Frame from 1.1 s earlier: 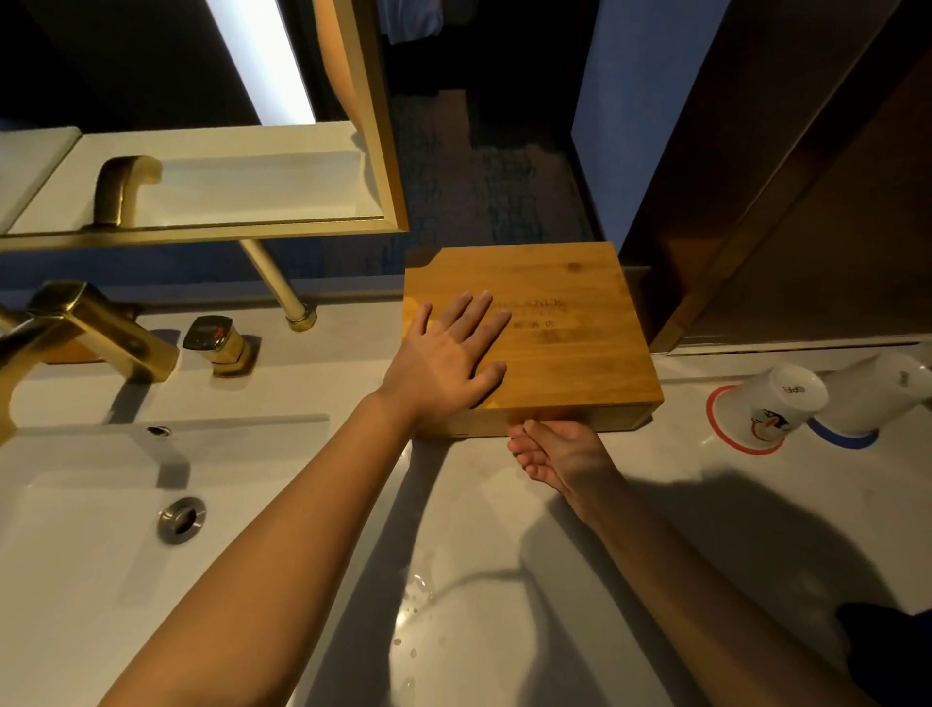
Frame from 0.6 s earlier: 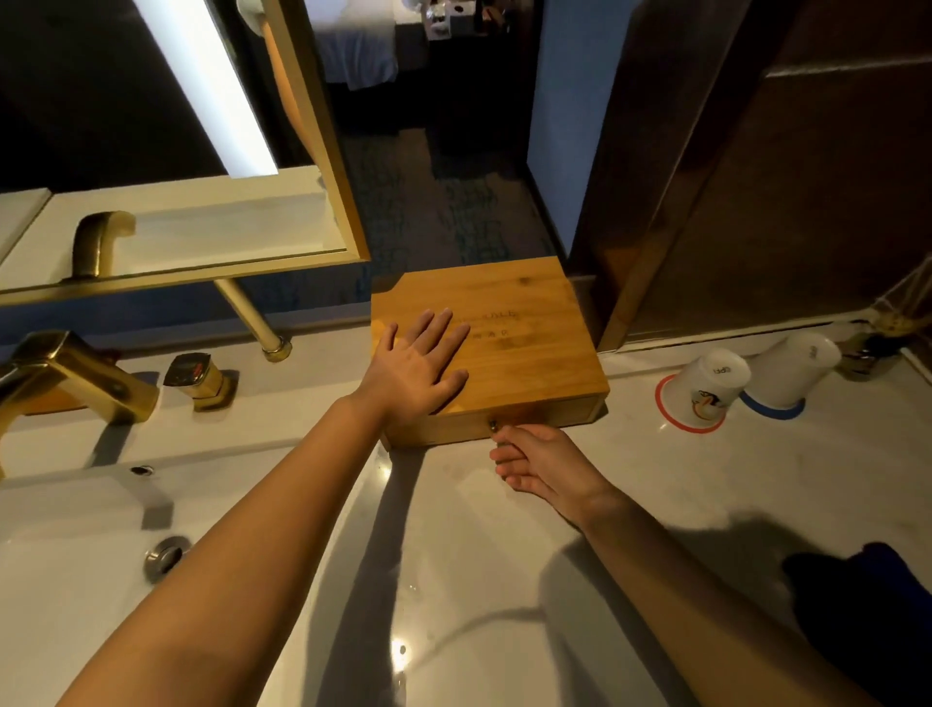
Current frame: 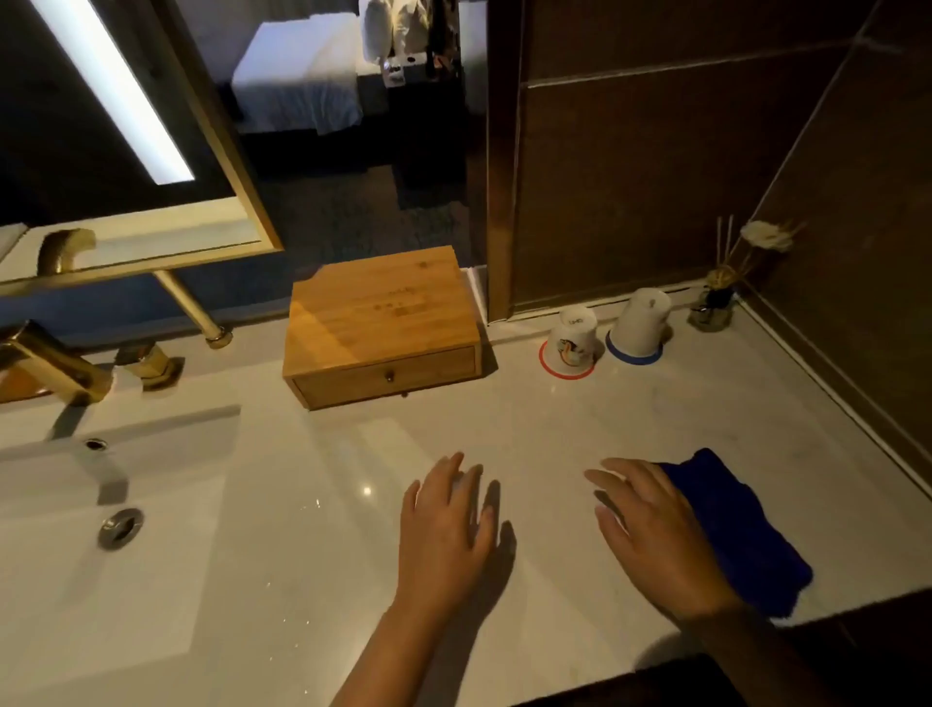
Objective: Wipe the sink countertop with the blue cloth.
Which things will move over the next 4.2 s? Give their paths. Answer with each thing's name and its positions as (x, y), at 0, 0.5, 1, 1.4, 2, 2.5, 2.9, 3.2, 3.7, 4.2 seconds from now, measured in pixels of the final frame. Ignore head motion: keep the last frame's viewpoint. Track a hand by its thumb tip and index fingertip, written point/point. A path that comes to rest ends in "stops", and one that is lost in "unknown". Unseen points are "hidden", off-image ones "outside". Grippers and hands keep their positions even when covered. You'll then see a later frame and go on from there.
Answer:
blue cloth: (732, 531) (732, 531) (681, 530) (662, 559) (577, 565) (405, 624) (410, 629) (385, 634) (377, 648) (285, 640)
left hand: (493, 500)/(483, 463) (600, 595)/(562, 535) (602, 593)/(566, 528) (594, 593)/(560, 530) (270, 669)/(259, 616) (81, 704)/(115, 655) (90, 695)/(116, 668) (97, 691)/(114, 668) (88, 696)/(113, 672) (98, 697)/(119, 676)
right hand: (598, 509)/(586, 478) (720, 566)/(687, 498) (711, 594)/(686, 551) (678, 554)/(655, 545) (596, 585)/(574, 569) (382, 664)/(367, 643) (380, 675)/(362, 636) outside/(346, 615) (276, 698)/(355, 583) (195, 656)/(252, 582)

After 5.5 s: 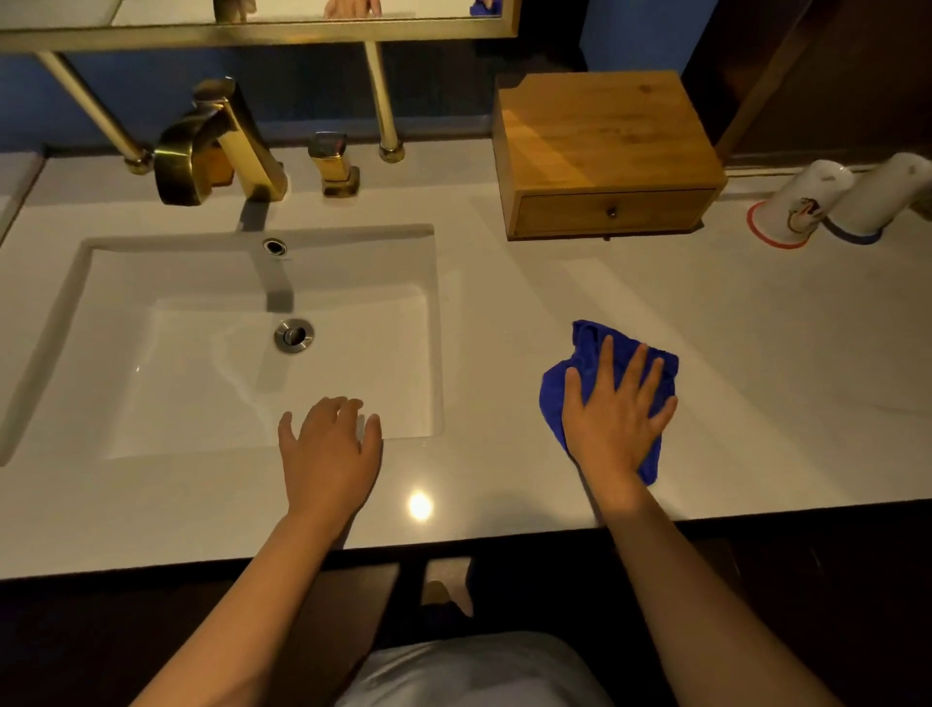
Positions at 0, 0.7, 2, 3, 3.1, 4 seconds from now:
blue cloth: (609, 399) (469, 353) (570, 449) (398, 442) (387, 437) (631, 392)
left hand: (369, 417)/(359, 410) (374, 412)/(361, 415) (362, 428)/(353, 409) (337, 425)/(335, 407) (329, 426)/(332, 409) (512, 435)/(496, 387)
right hand: (570, 372)/(611, 344) (442, 346)/(436, 313) (536, 462)/(545, 408) (395, 432)/(403, 436) (379, 419)/(388, 423) (642, 402)/(632, 381)

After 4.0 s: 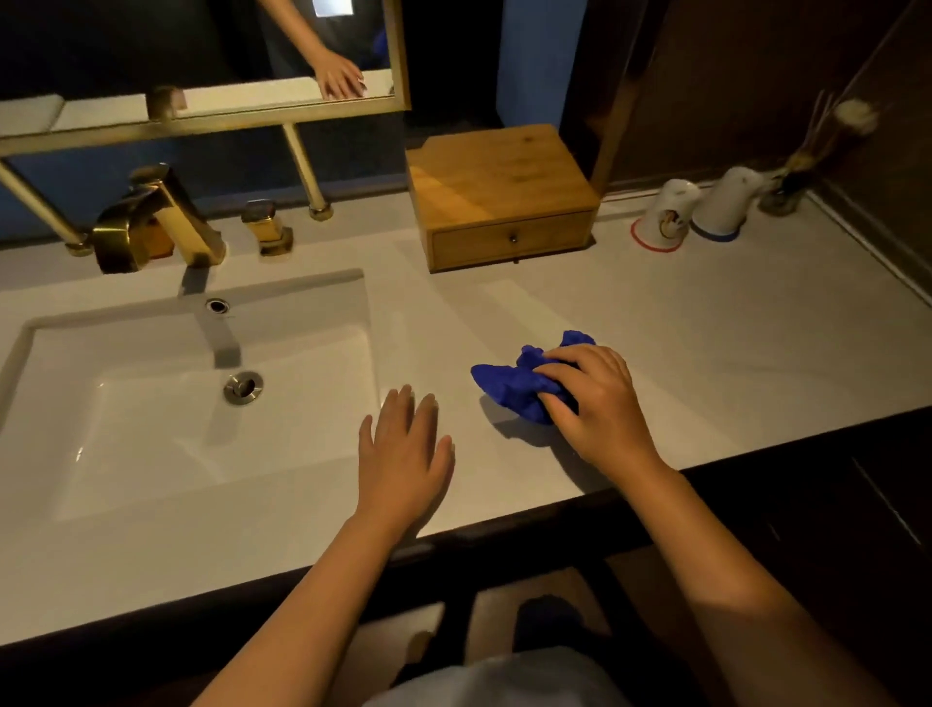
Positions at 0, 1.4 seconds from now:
blue cloth: (536, 379) (766, 402)
left hand: (445, 436)/(429, 398) (529, 421)/(479, 384)
right hand: (544, 385)/(537, 370) (784, 431)/(752, 385)

